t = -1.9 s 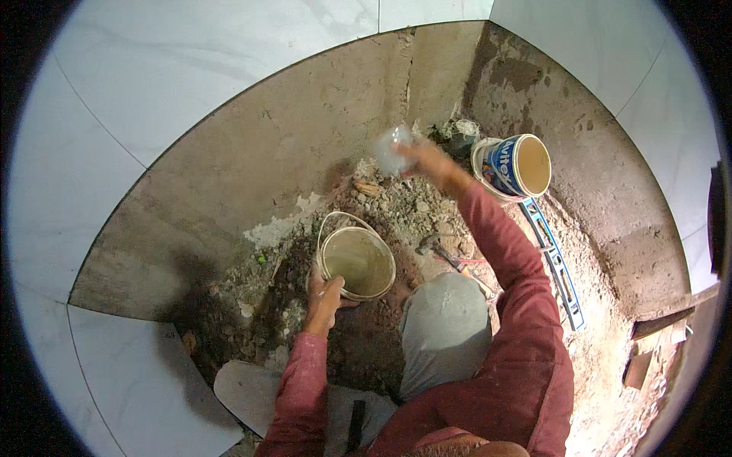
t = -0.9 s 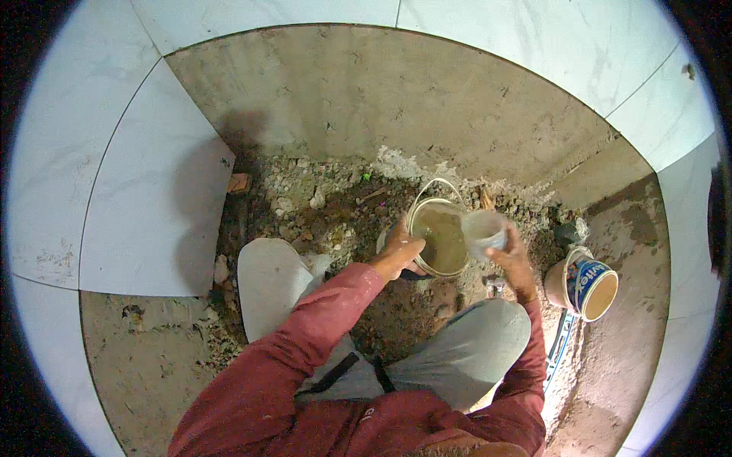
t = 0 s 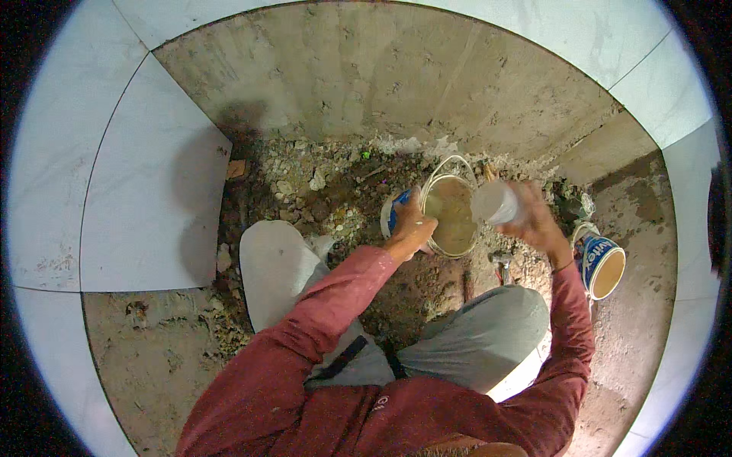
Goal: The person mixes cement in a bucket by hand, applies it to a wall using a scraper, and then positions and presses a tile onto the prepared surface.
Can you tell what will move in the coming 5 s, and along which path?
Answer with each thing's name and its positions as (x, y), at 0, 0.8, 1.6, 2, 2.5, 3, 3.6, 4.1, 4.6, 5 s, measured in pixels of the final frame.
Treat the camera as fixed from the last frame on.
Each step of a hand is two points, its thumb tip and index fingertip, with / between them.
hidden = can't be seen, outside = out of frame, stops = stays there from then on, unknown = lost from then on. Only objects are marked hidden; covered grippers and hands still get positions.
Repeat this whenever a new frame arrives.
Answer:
blue-labelled paint bucket with water: (435, 215) (437, 226) (446, 210) (437, 215) (433, 222) (423, 206) (412, 164) (450, 143) (464, 125) (385, 145)
clear plastic cup: (496, 203) (450, 219) (528, 188) (501, 195) (463, 205) (335, 23) (498, 180) (452, 212) (447, 207) (454, 210)
left hand: (430, 222)/(419, 192) (428, 226)/(427, 196) (427, 217)/(427, 180) (441, 234)/(455, 201) (438, 216)/(428, 186) (418, 205)/(402, 175) (392, 182)/(384, 142) (413, 179)/(434, 139) (419, 172)/(450, 135) (363, 182)/(333, 145)
right hand: (504, 231)/(508, 186) (458, 238)/(460, 205) (523, 208)/(546, 173) (439, 235)/(433, 223) (472, 225)/(477, 190) (322, 27)/(352, 13) (497, 199)/(500, 162) (455, 230)/(452, 194) (452, 231)/(450, 192) (466, 243)/(456, 196)

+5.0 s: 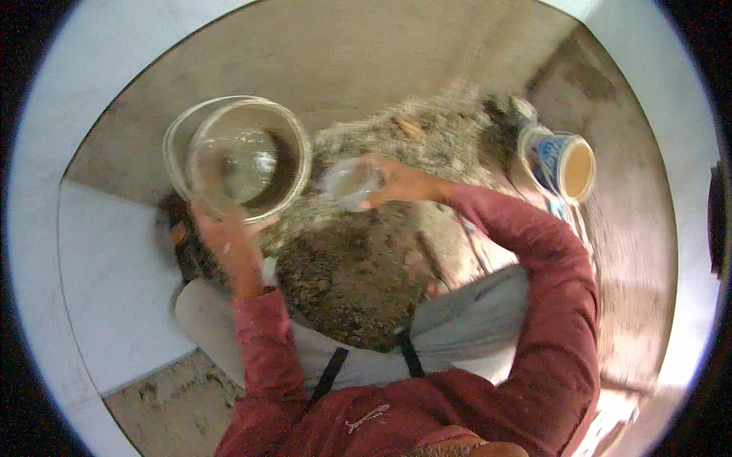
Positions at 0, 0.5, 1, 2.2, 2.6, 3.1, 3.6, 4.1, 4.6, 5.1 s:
blue-labelled paint bucket with water: (248, 160) (335, 203) (356, 206) (370, 211) (364, 206) (308, 164) (336, 163) (346, 183) (360, 195) (464, 217)
clear plastic cup: (351, 184) (284, 151) (117, 133) (223, 123) (345, 51) (392, 196) (411, 196) (468, 59) (407, 169) (456, 208)
left hand: (240, 205)/(208, 184) (326, 215)/(305, 192) (351, 214)/(332, 192) (374, 212)/(345, 186) (360, 209)/(334, 184) (328, 207)/(313, 163) (329, 198)/(300, 161) (332, 209)/(308, 177) (335, 213)/(322, 182) (402, 209)/(398, 176)
right hand: (376, 213)/(352, 168) (284, 169)/(290, 128) (104, 140)/(123, 119) (203, 130)/(235, 96) (334, 43)/(358, 41) (403, 215)/(397, 174) (413, 208)/(416, 178) (454, 64)/(461, 48) (410, 201)/(421, 151) (495, 236)/(499, 223)

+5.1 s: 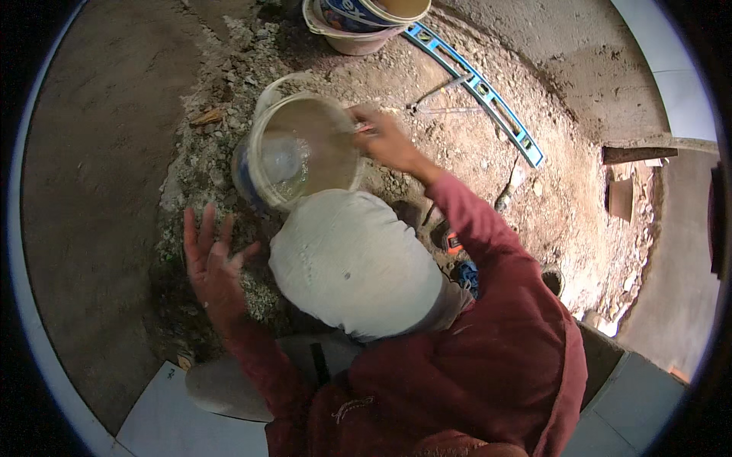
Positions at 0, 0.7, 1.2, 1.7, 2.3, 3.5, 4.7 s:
blue-labelled paint bucket with water: (300, 154) (587, 176) stops
left hand: (216, 246)/(195, 214) (187, 275)/(178, 262) (230, 269)/(228, 247) (251, 270)/(235, 253) (215, 317)/(194, 305) (208, 320)/(190, 311) (248, 311)/(227, 298)
right hand: (347, 138)/(343, 118) (557, 175)/(564, 181) (504, 173)/(508, 169) (312, 71)/(290, 44) (62, 339)/(53, 334) (147, 111)/(154, 83) (286, 226)/(293, 199)

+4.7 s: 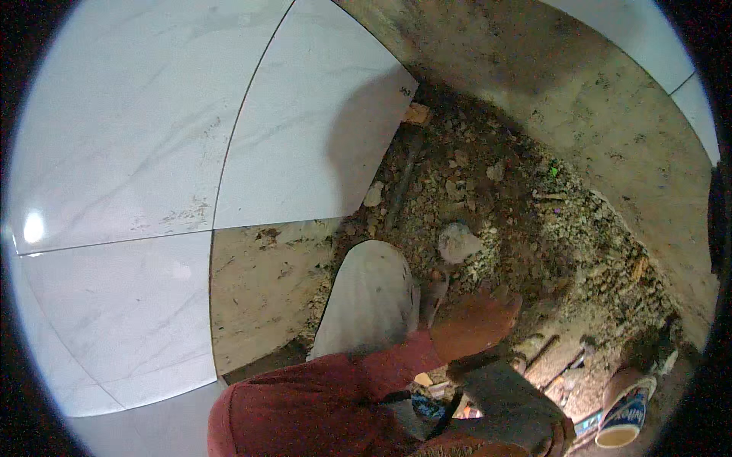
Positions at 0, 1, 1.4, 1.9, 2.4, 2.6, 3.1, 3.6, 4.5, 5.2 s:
left hand: (501, 326)/(513, 301) (318, 440)/(330, 412) (296, 343)/(297, 327) (541, 312)/(512, 290) unknown
right hand: (554, 439)/(562, 420) outside outside (299, 449)/(295, 433) outside outside outside outside outside outside

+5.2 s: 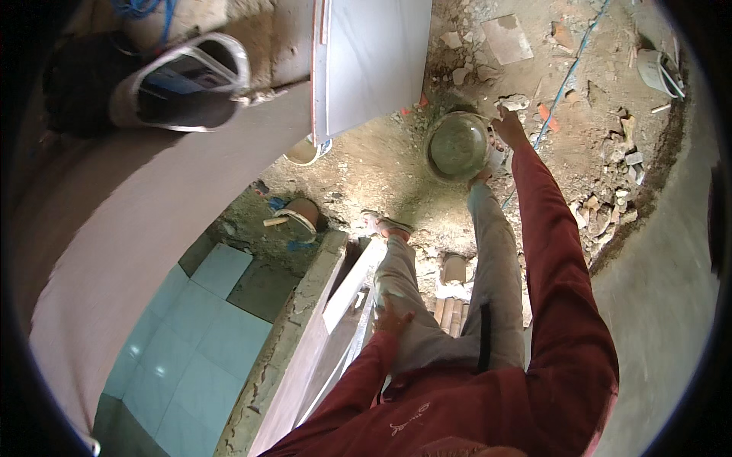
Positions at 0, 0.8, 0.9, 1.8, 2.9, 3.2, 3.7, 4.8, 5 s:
shallow basin of cement slurry: (459, 146) (461, 117) (449, 129) (293, 197) stops
large square ceramic tile: (377, 59) (377, 59) (377, 59) (377, 59) (377, 59) (377, 59) (404, 75) (462, 202) (489, 253)
left hand: (414, 313)/(381, 292) (409, 300)/(382, 291) (405, 298)/(380, 291) (416, 301)/(396, 295) (445, 300)/(419, 291) (448, 299)/(422, 290) (447, 298)/(421, 290) (402, 286)/(396, 279) (414, 244)/(424, 243)
right hand: (492, 119)/(499, 104) (461, 143)/(461, 139) (447, 145)/(450, 145) (286, 197)/(292, 204) (372, 19)/(371, 3) (375, 19)/(368, 3) (392, 23)/(396, 22) (504, 216)/(511, 196) (509, 327)/(517, 302)

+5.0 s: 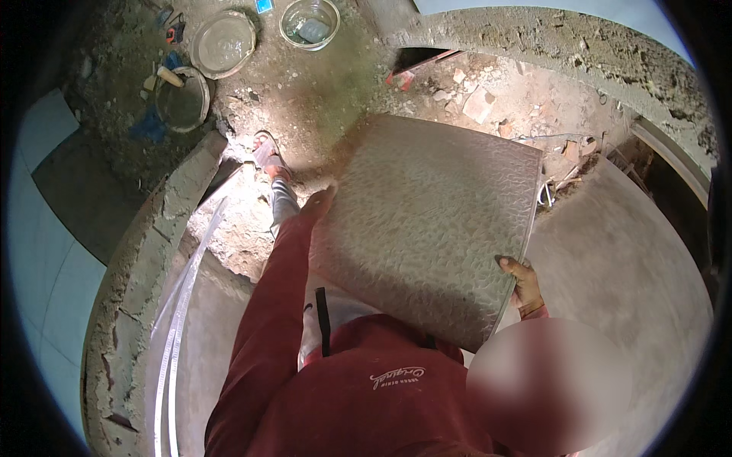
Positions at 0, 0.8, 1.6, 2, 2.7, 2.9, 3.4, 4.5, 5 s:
large square ceramic tile: (426, 226) (351, 241) (316, 296) (399, 216) (325, 136) (225, 64) (186, 6) (67, 100) (43, 140)
left hand: (324, 187)/(320, 192) (256, 343)/(265, 330) (236, 397)/(232, 377) (307, 294)/(309, 288) (229, 209)/(231, 211) (141, 181)/(153, 180) (100, 181)/(117, 176) (35, 223)/(43, 233) unknown
right hand: (504, 262)/(497, 253) (502, 209)/(486, 195) (624, 199)/(566, 146) (514, 151)/(498, 144) (495, 27)/(487, 42) outside unknown

